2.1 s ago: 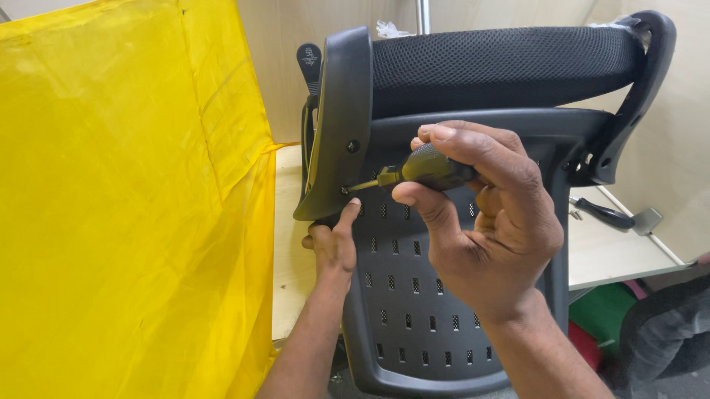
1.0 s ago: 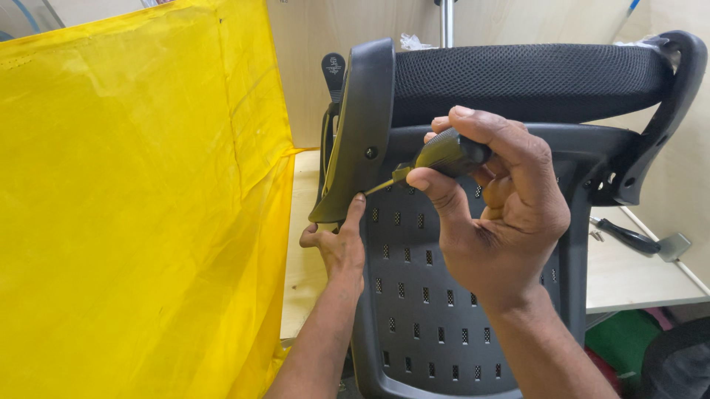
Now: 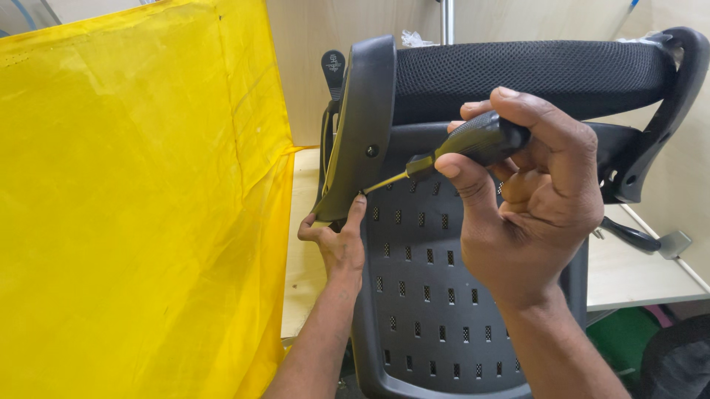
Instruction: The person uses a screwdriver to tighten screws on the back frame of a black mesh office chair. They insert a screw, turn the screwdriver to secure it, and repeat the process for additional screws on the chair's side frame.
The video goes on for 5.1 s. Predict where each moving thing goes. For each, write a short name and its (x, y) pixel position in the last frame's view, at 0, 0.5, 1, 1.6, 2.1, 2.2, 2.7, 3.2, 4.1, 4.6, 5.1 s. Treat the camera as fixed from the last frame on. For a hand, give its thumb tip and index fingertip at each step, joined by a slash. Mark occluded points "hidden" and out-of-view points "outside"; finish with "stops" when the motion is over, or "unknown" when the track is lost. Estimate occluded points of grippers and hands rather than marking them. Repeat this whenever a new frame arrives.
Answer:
black-handled screwdriver: (446, 154) (436, 154) (418, 164) (422, 159) (410, 168) (379, 185) (349, 217) (330, 252) (302, 243) stops
left hand: (361, 200)/(315, 212) (362, 201)/(315, 211) (361, 203)/(315, 212) (368, 205)/(314, 209) (339, 213)/(315, 224) (323, 218)/(334, 219) (302, 222)/(324, 228) (307, 227)/(317, 227) (310, 247)/(304, 238) (314, 254)/(302, 250) (321, 249)/(305, 250)
right hand: (442, 159)/(504, 112) (434, 158)/(487, 109) (414, 176)/(457, 123) (425, 169)/(465, 115) (424, 167)/(468, 119) (388, 192)/(422, 150) (356, 225)/(366, 185) (342, 273)/(340, 246) (314, 291)/(312, 262) (320, 294)/(323, 273) (312, 296)/(329, 258)

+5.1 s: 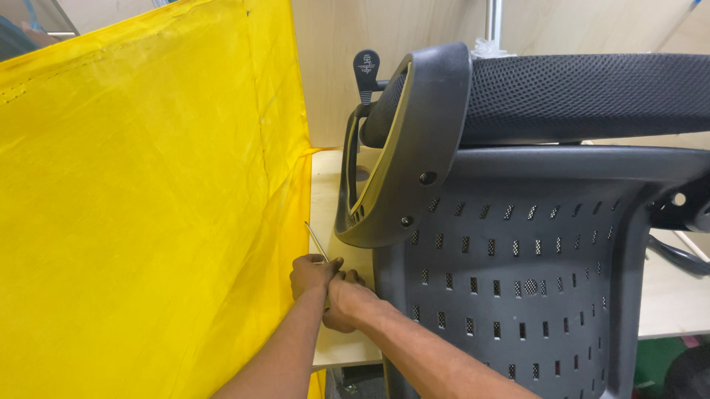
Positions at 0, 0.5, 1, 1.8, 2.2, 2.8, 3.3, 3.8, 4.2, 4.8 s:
black-handled screwdriver: (327, 262) (339, 281) stops
small metal screw: (406, 221) (406, 221) (406, 221) hidden hidden hidden (404, 225) (408, 225) (410, 228) (427, 228)
left hand: (339, 263)/(320, 262) (331, 226)/(334, 235) (341, 226)/(356, 230) (406, 239)/(335, 215) (410, 231)/(371, 201) (404, 228)/(368, 204) (408, 234)/(400, 219) (410, 234)/(397, 221) (414, 229)/(398, 221) (430, 230)/(417, 226)
right hand: (329, 316)/(347, 273) (346, 297)/(347, 285) (368, 284)/(387, 300) (398, 227)/(396, 211) (408, 219)/(402, 218) (411, 216)/(401, 220) (414, 211)/(403, 221) (422, 223)/(403, 224) (421, 222)/(403, 230) (432, 224)/(423, 237)

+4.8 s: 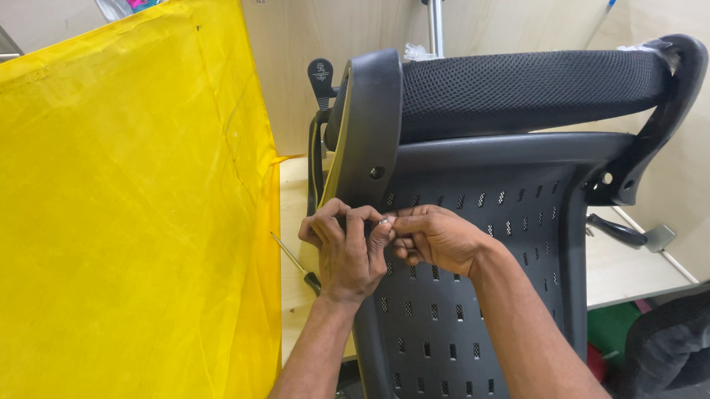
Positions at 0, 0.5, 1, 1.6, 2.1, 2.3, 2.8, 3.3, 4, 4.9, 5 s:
small metal screw: (385, 221) (381, 224) hidden hidden (426, 241) (428, 242) (442, 237) (445, 233) (484, 234) hidden hidden
left hand: (389, 223)/(377, 220) (387, 227)/(370, 221) (400, 239)/(399, 227) (429, 246)/(430, 234) (439, 255)/(432, 232) (440, 255)/(429, 235) (449, 245)/(439, 233) (447, 237)/(442, 228) (492, 235)/(488, 229) (514, 249)/(509, 235) (526, 243)/(517, 231)
right hand: (392, 217)/(384, 230) (386, 223)/(379, 233) (402, 232)/(394, 239) (434, 232)/(423, 240) (435, 239)/(430, 242) (436, 238)/(429, 242) (450, 231)/(439, 233) (456, 229)/(446, 223) (496, 227)/(489, 223) (515, 232)/(508, 224) (524, 228)/(514, 225)

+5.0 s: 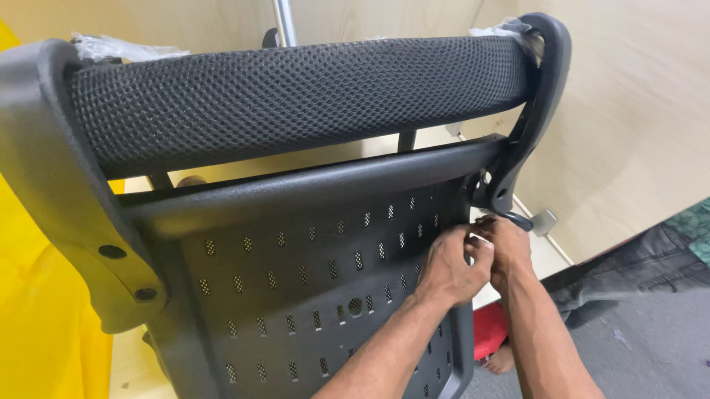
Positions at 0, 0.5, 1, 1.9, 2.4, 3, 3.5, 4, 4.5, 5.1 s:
black-handled screwdriver: (149, 339) (149, 339) (149, 339) (149, 339) (149, 339) (149, 339) (149, 339) (149, 339) (197, 355) (168, 387)
left hand: (489, 242)/(481, 228) (547, 249)/(481, 220) (548, 261)/(516, 262) (474, 230)/(461, 214) (407, 222)/(407, 216) (342, 248)/(342, 247) (312, 263)/(316, 268) (271, 281)/(267, 289) (294, 304)/(275, 300) (272, 295)/(247, 297)
right hand: (489, 222)/(480, 219) (504, 234)/(498, 236) (500, 237)/(495, 240) (493, 212)/(503, 211) (429, 213)/(425, 199) (358, 234)/(351, 228) (322, 254)/(316, 267) (243, 296)/(259, 293) (237, 314)/(269, 314) (238, 324)/(259, 304)

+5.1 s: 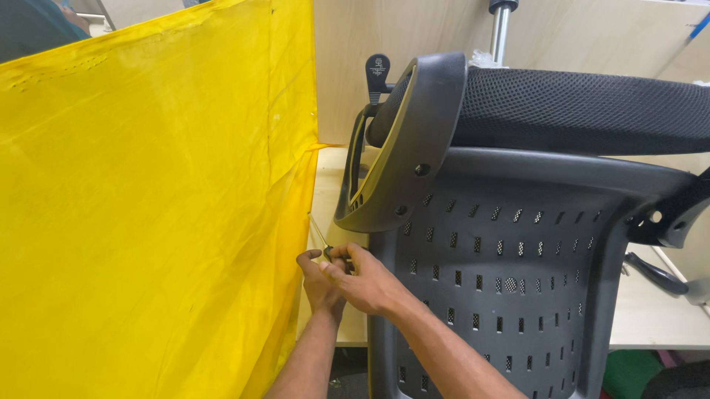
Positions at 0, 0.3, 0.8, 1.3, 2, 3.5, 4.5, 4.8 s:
black-handled screwdriver: (331, 253) (328, 244) (370, 255) (410, 296) (437, 320) (508, 324) (508, 292) (485, 282)
left hand: (342, 256)/(318, 253) (333, 247)/(322, 234) (340, 208)/(369, 213) (389, 197)/(412, 208) (411, 209)/(441, 230) (414, 193)/(382, 142) (430, 186)/(435, 174) (427, 186)/(434, 177)
right hand: (323, 264)/(337, 257) (338, 242)/(345, 251) (373, 261)/(372, 274) (396, 290)/(402, 328) (426, 319)/(447, 350) (504, 272)/(461, 258) (478, 220)/(455, 236) (471, 225)/(447, 244)

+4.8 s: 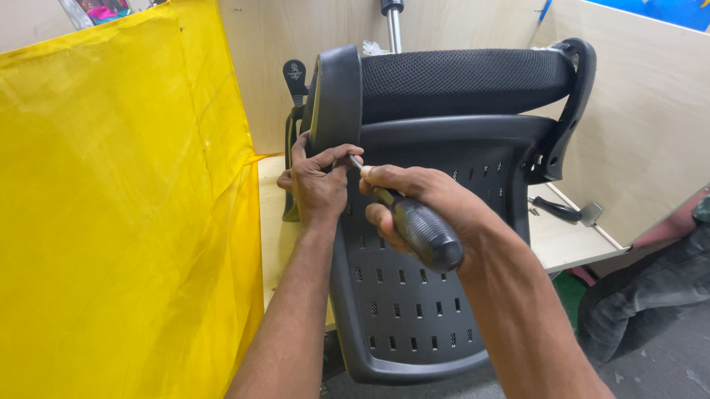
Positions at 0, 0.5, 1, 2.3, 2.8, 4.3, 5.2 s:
black-handled screwdriver: (390, 199) (389, 181) (389, 182) (334, 184) (398, 208) (432, 188) (419, 190)
left hand: (355, 159)/(358, 150) (355, 158)/(355, 147) (353, 158)/(353, 145) (344, 151)/(342, 152) (360, 155)/(352, 146) stops
right hand: (383, 171)/(369, 191) (383, 149)/(364, 160) (368, 148)/(346, 170) (291, 197)/(318, 168) (357, 200)/(385, 213) (395, 171)/(400, 194) (380, 195)/(389, 203)

